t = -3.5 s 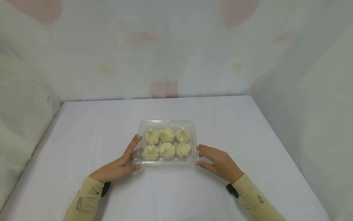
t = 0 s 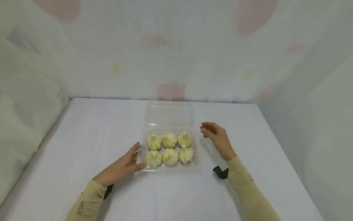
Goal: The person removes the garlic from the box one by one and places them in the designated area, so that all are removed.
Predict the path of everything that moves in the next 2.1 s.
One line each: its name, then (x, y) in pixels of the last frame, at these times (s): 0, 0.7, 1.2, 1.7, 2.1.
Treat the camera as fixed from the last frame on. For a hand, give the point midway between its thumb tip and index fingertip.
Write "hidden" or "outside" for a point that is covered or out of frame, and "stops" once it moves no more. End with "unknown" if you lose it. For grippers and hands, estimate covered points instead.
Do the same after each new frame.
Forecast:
left hand: (138, 154) (139, 160) stops
right hand: (198, 127) (192, 140) (190, 142) (181, 148) (175, 152)

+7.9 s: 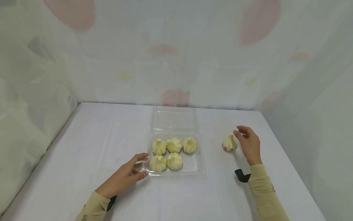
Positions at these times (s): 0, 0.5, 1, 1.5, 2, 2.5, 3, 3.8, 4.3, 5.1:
right hand: (233, 129) (228, 126) (213, 131) (201, 134) (192, 137) (189, 137) (185, 140) (182, 142) (182, 141) (188, 135)

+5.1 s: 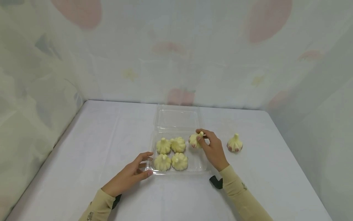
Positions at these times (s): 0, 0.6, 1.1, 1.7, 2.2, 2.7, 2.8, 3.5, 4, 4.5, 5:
garlic bulb with purple streaks: (196, 141) (203, 141) (209, 140) (216, 141) (223, 142) (228, 145) (229, 146) (231, 149) (232, 151) (231, 154) (233, 155)
right hand: (193, 135) (200, 132) (207, 131) (214, 133) (221, 134) (227, 137) (228, 138) (230, 141) (231, 143) (229, 145) (230, 147)

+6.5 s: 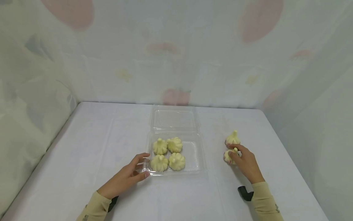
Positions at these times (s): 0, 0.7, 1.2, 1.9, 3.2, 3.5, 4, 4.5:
right hand: (226, 149) (228, 148) (228, 145) (224, 140) (203, 142) (197, 145) (193, 148) (188, 151)

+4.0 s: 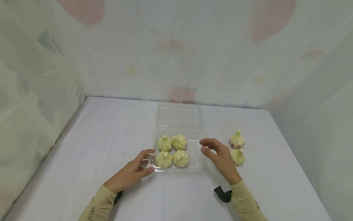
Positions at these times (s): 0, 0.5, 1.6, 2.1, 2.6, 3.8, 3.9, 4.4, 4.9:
right hand: (197, 146) (193, 149) (185, 151) (182, 153) (178, 154) (174, 156) stops

